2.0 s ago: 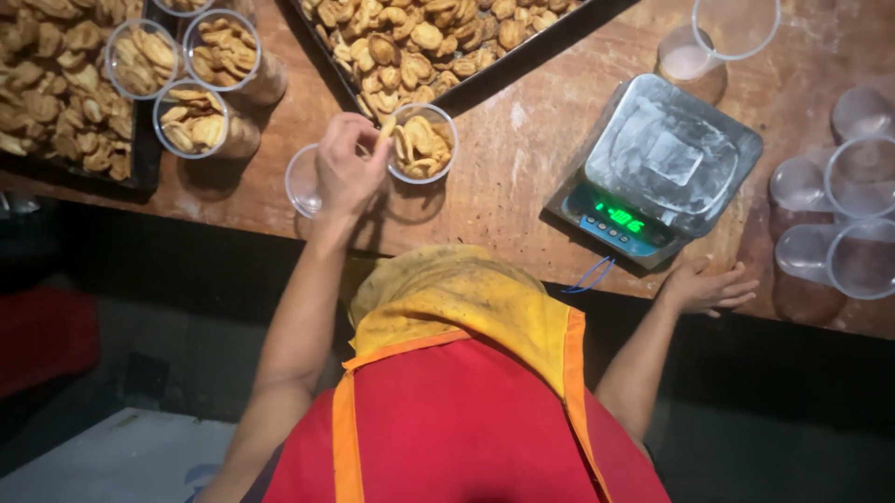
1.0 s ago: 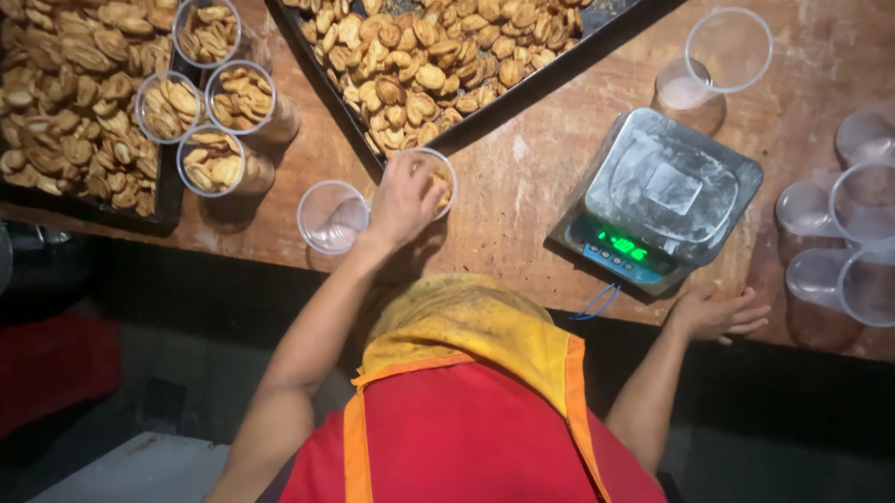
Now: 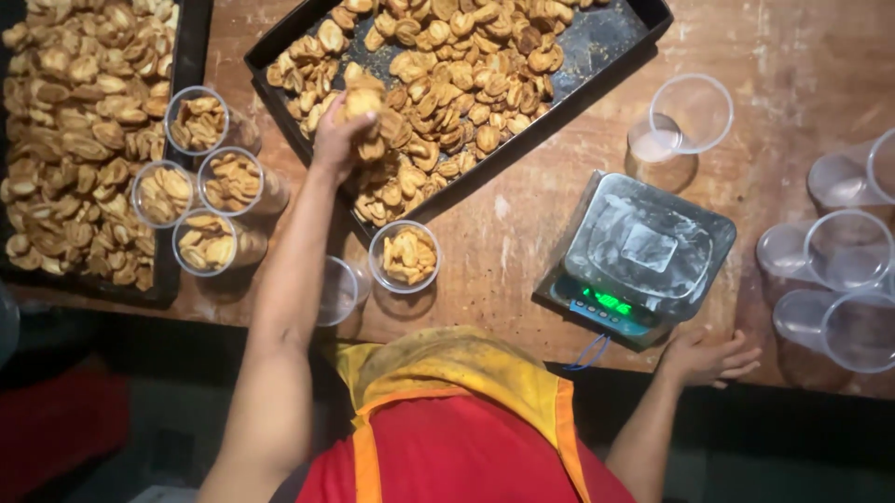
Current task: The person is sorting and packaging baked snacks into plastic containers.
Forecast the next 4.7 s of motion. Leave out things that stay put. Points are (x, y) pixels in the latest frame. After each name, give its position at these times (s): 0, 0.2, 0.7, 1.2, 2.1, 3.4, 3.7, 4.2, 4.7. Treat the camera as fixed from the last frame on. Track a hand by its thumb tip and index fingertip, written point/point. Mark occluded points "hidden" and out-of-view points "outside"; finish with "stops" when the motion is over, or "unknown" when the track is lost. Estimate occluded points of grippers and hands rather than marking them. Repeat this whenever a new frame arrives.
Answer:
handful of golden biscuits: (361, 101) (340, 101) (358, 162) (402, 254) (419, 259) (398, 261) (398, 261) hidden hidden
round golden biscuit: hidden hidden hidden hidden (480, 260) (449, 249) (446, 213) (387, 274) hidden
left hand: (377, 123)/(353, 83) (351, 106)/(352, 92) (366, 168)/(365, 146) (416, 278)/(393, 250) (431, 290)/(396, 246) (319, 246)/(341, 235) (317, 191)/(289, 172) (380, 257)/(366, 234) (386, 303)/(377, 280)
right hand: (703, 326)/(741, 331) (701, 322)/(739, 327) (705, 335)/(741, 341) (709, 337)/(745, 342) (736, 347)/(759, 350) (448, 260)/(452, 237) (445, 220)/(466, 195) (406, 272)/(405, 259) (402, 264)/(409, 253)

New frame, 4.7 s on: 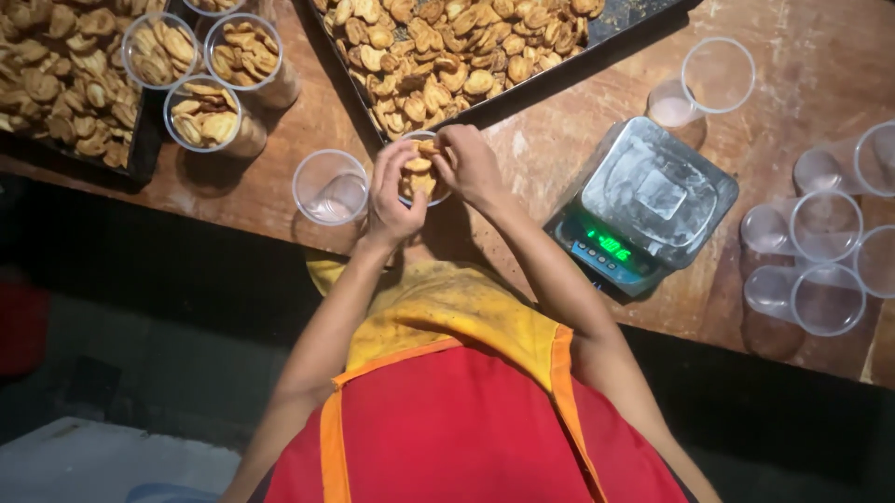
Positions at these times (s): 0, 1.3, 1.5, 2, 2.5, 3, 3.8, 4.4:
clear plastic cup of biscuits: (421, 172) (461, 187) (467, 179) (438, 199) (456, 199) (452, 196) (453, 201) (458, 206)
small golden biscuit: hidden hidden hidden hidden (437, 94) (477, 116) (463, 183) hidden
left hand: (417, 186)/(417, 155) (466, 186)/(456, 136) (463, 184)/(456, 141) (446, 197)/(441, 180) (470, 212)/(464, 204) (468, 224)/(461, 204) (468, 231)/(446, 175) (471, 230)/(476, 170)
right hand: (435, 154)/(444, 143) (495, 171)/(478, 154) (508, 174)/(489, 149) (471, 179)/(460, 170) (441, 92)/(434, 78) (482, 120)/(488, 103) (473, 211)/(476, 196) (471, 219)/(479, 213)

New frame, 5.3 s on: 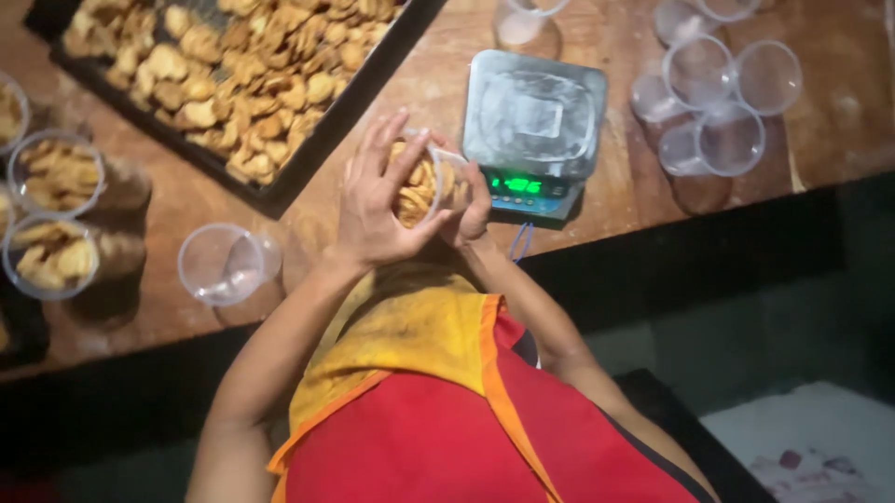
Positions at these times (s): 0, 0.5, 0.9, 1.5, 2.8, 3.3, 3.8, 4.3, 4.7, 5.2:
clear plastic cup of biscuits: (427, 183) (569, 103) (568, 94) (568, 94) (360, 128) (152, 207) (149, 201) stops
clear plastic cup: (227, 264) (227, 264) (227, 264) (227, 264) (227, 264) (227, 264) (227, 264) (332, 185) (350, 197) (350, 197)
left hand: (443, 212)/(421, 130) (590, 126)/(625, 51) (576, 140)/(583, 53) (403, 244)/(371, 209) (379, 242)/(352, 212) (370, 249)/(351, 227) (369, 245)/(349, 227) (363, 249)/(363, 238) (295, 104)/(264, 62) (322, 60)/(303, 39)
right hand: (470, 162)/(431, 137) (627, 195)/(661, 191) (616, 188)/(654, 186) (618, 181)/(650, 173) (332, 162)/(309, 78) (165, 247)/(99, 177) (229, 238)/(215, 191) (356, 163)/(351, 145) (461, 155)/(466, 124) (615, 194)/(650, 190)

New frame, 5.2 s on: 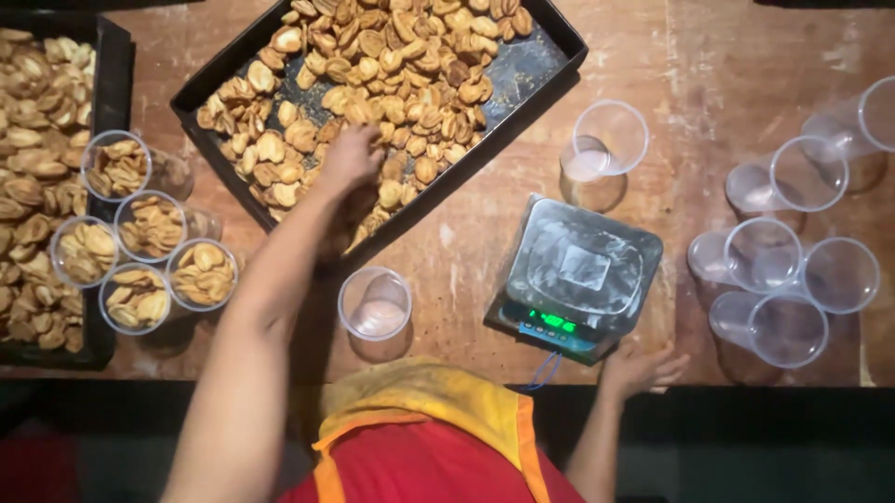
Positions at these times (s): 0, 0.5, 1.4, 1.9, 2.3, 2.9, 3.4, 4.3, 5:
handful of golden biscuits: (366, 140) (336, 162) (352, 273) (389, 305) (378, 286) stops
handful of golden biscuits: hidden hidden hidden hidden hidden (372, 114) (383, 111) (377, 114) (295, 246)
left hand: (386, 156)/(376, 134) (341, 160)/(342, 143) (357, 271)/(358, 252) (381, 295)/(389, 287) (397, 189)/(406, 180) (385, 130)/(378, 113) (390, 145)/(392, 116) (397, 144)/(386, 109) (330, 258)/(328, 215)
right hand: (635, 334)/(671, 340) (635, 327)/(669, 329) (634, 327)/(667, 325) (633, 328)/(666, 327) (634, 334)/(668, 326) (628, 339)/(658, 325) (625, 331)/(664, 324) (633, 331)/(659, 319) (637, 289)/(666, 292)

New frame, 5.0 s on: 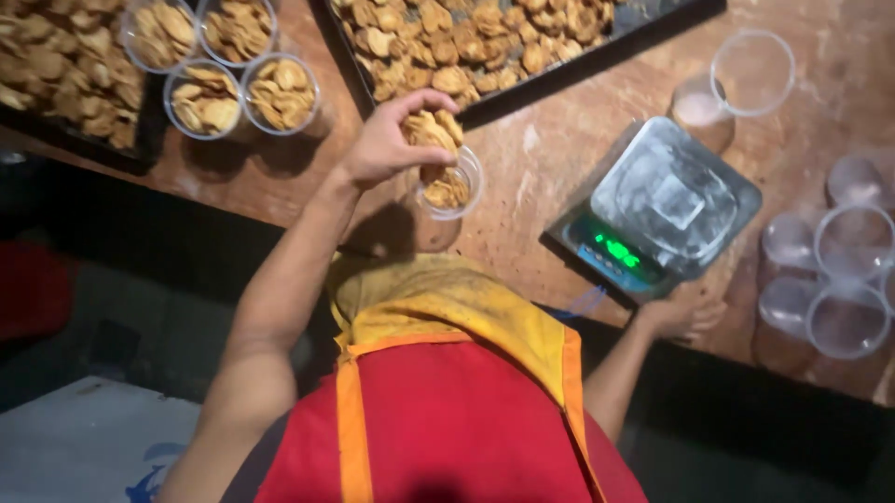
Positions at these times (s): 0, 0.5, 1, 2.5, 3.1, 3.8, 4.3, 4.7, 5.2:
handful of golden biscuits: (432, 133) (461, 181) (451, 176) (451, 176) hidden hidden hidden hidden hidden
handful of golden biscuits: hidden hidden (414, 51) (389, 50) (464, 161) (462, 153) stops
left hand: (443, 161)/(451, 115) (455, 194)/(471, 174) (429, 109)/(443, 37) (389, 14)/(411, 8) (465, 178)/(471, 149) (445, 154)/(469, 128) (443, 149)/(451, 136) (446, 149)/(459, 125) (435, 83)/(425, 32)
right hand: (690, 282)/(719, 292) (689, 281)/(719, 290) (682, 284)/(715, 284) (688, 272)/(725, 278) (693, 272)/(725, 279) (692, 274)/(729, 275) (694, 272)/(726, 276) (692, 271)/(727, 275) (688, 275)/(719, 278)

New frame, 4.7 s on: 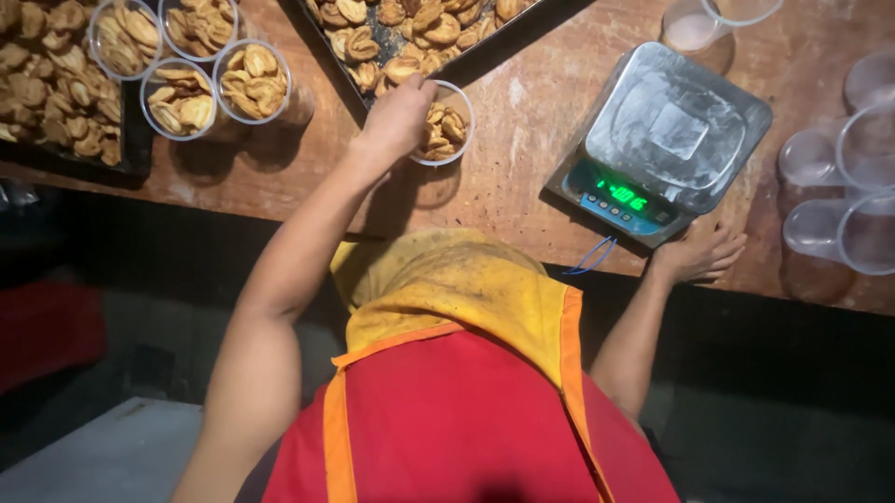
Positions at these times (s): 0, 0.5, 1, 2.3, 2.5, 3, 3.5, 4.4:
handful of golden biscuits: hidden hidden outside (434, 100) (446, 116) stops
left hand: (420, 125)/(429, 98) (398, 57)/(379, 1) outside (453, 122)/(459, 91) (463, 133)/(461, 94) (440, 151)/(437, 117) (425, 140)/(426, 124) (421, 135)/(420, 117)
right hand: (693, 221)/(731, 221) (690, 226)/(723, 225) (689, 220)/(713, 217) (684, 223)/(721, 222) stops

